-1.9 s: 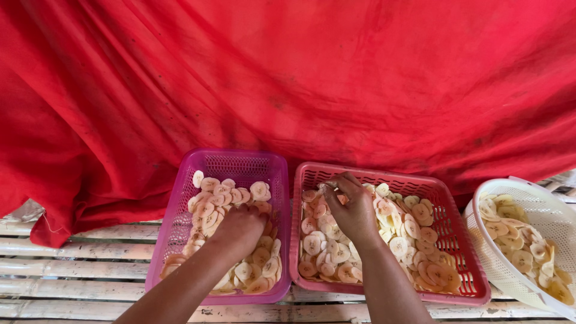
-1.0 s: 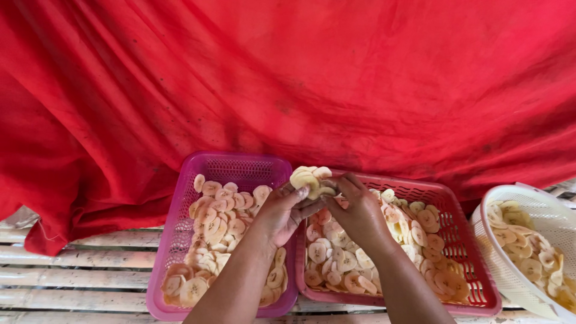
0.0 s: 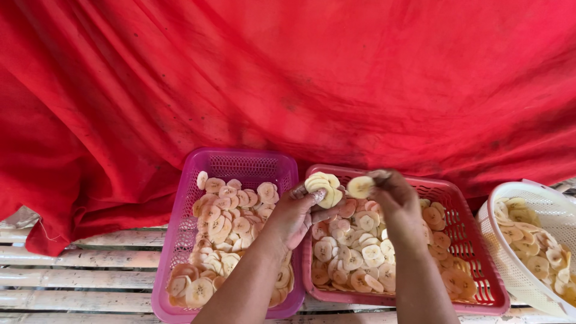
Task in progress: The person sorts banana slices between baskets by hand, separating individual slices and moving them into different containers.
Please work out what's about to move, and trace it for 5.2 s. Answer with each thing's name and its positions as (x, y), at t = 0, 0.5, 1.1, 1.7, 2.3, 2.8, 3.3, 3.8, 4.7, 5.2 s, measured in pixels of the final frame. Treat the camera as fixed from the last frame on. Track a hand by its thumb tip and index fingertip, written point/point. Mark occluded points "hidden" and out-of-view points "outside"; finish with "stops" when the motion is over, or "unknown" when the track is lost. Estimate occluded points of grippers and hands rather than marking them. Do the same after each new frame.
bunch of banana slices: (324, 189) (327, 185) (328, 186) (330, 188) (335, 195) (334, 197) (340, 199) (344, 202) hidden hidden
left hand: (322, 188)/(331, 184) (314, 184)/(329, 186) (311, 182)/(334, 184) (317, 187)/(333, 190) (320, 186)/(332, 185) (322, 187)/(332, 186) (333, 200)/(338, 190) (338, 204)/(340, 193) (280, 175)/(280, 168) (202, 280)/(209, 259)
right hand: (373, 192)/(368, 183) (331, 204)/(335, 180) (379, 180)/(383, 174) (342, 196)/(336, 186) (350, 196)/(348, 183) (390, 186)/(386, 174) (356, 198)/(353, 185) (352, 198)/(352, 184) (402, 185)/(401, 179) (405, 182)/(405, 176)

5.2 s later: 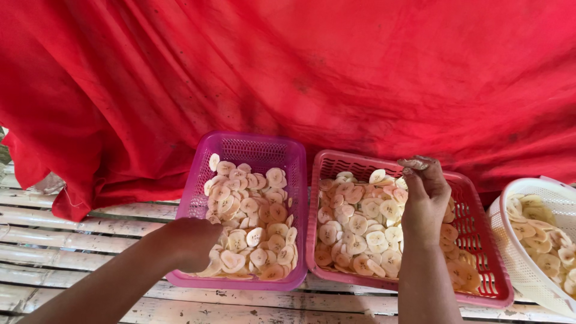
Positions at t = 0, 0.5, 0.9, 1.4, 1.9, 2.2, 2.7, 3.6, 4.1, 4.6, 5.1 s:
bunch of banana slices: hidden (214, 251) (260, 177) (327, 168) (323, 169) (321, 164) (320, 165) (331, 170) (342, 173) (334, 169) (336, 168)
left hand: (200, 256)/(208, 237) (197, 264)/(223, 250) (249, 171)/(253, 168) (314, 176)/(324, 159) (319, 181)/(321, 156) (326, 179)/(322, 155) (329, 178)/(323, 156) (320, 183)/(330, 159) (325, 188)/(338, 166) (317, 170)/(330, 160) (323, 173)/(332, 162)
right hand: (406, 171)/(405, 164) (402, 172)/(402, 164) (373, 174)/(371, 171) (331, 192)/(333, 174) (378, 170)/(376, 167) (339, 190)/(339, 179) (352, 179)/(352, 172) (407, 165)/(415, 167) (339, 188)/(344, 174) (365, 176)/(368, 173) (342, 190)/(345, 182)

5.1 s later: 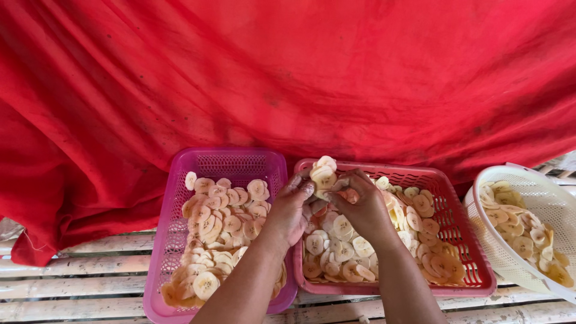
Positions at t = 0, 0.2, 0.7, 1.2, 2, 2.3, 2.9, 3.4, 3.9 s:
left hand: (310, 182)/(318, 170) (304, 177)/(310, 164) (311, 182)/(318, 178) (314, 184)/(320, 179) (312, 189)/(315, 169) (316, 196)/(319, 170) (311, 186)/(314, 166) (314, 188)/(320, 171) (314, 190)/(319, 169)
right hand: (331, 197)/(333, 188) (350, 184)/(351, 182) (330, 195)/(333, 174) (326, 198)/(332, 179) (342, 191)/(338, 181) (329, 194)/(334, 186) (375, 172)/(375, 172) (350, 183)/(353, 178) (376, 172)/(379, 169)

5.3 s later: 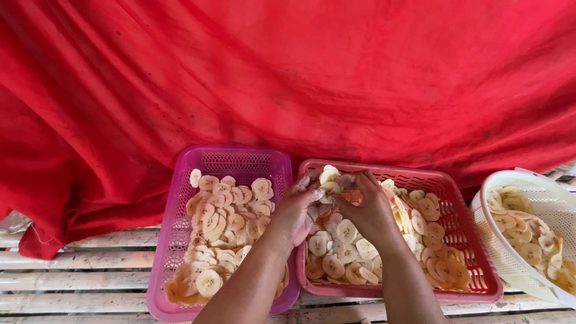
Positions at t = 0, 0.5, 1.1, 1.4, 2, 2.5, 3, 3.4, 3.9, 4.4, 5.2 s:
bunch of banana slices: (329, 182) (323, 180) (334, 190) (329, 185) (336, 196) (334, 198) (331, 195) (329, 195) (333, 191) hidden hidden
left hand: (320, 189)/(324, 171) (313, 179)/(320, 168) (327, 201)/(336, 178) (322, 194)/(328, 170) (331, 193)/(337, 187) (333, 192)/(338, 188) (320, 194)/(330, 173) (322, 200)/(321, 167) (330, 190)/(326, 163) (287, 229)/(284, 235) (276, 254)/(281, 239)
right hand: (335, 199)/(340, 184) (364, 182)/(369, 176) (340, 197)/(346, 191) (388, 179)/(392, 170) (344, 191)/(344, 179) (349, 191)/(348, 182) (344, 191)/(346, 175) (339, 199)/(342, 190) (351, 189)/(353, 185) (395, 168)/(399, 166) (382, 170)/(383, 170)

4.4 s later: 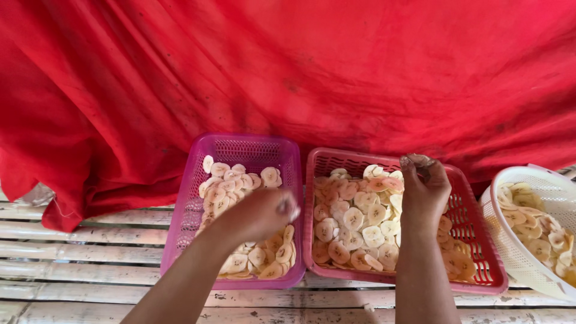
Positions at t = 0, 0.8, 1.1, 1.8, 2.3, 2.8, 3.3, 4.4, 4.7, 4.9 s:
bunch of banana slices: hidden (275, 246) (278, 205) (317, 196) (320, 199) (322, 204) (316, 190) (323, 198) stops
left hand: (294, 212)/(291, 218) (283, 238)/(289, 224) (279, 191)/(285, 177) (322, 188)/(333, 183) (324, 193)/(335, 189) (333, 193)/(337, 194) (318, 176)/(322, 172) (329, 183)/(335, 182) stops
right hand: (405, 159)/(409, 158) (391, 161)/(392, 161) (324, 197)/(320, 175) (332, 188)/(330, 169) (342, 180)/(338, 167) (342, 181)/(339, 170) (355, 177)/(355, 170) (350, 175)/(346, 173) (404, 165)/(407, 161) (378, 173)/(376, 169)

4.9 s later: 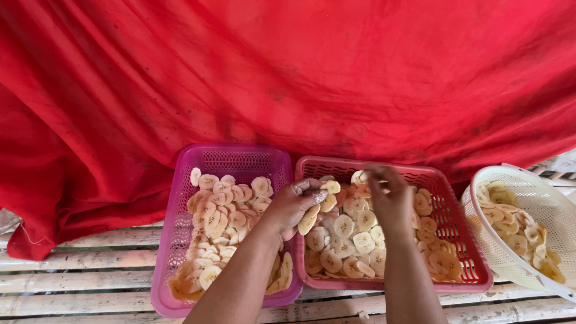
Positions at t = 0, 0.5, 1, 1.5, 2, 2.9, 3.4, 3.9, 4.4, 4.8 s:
bunch of banana slices: (319, 204) (318, 208) (318, 206) (304, 195) (310, 185) (304, 169) (316, 182) stops
left hand: (322, 192)/(329, 187) (321, 189)/(328, 188) (322, 189)/(328, 189) (301, 178)/(310, 170) (297, 167)/(314, 162) (299, 172)/(304, 155) (293, 164)/(322, 164) (301, 171)/(326, 165) (300, 172)/(325, 166) (303, 174)/(324, 170)
right hand: (370, 178)/(367, 173) (335, 193)/(333, 183) (357, 183)/(353, 174) (381, 172)/(380, 161) (316, 202)/(312, 184) (359, 183)/(362, 175) (320, 200)/(319, 185) stops

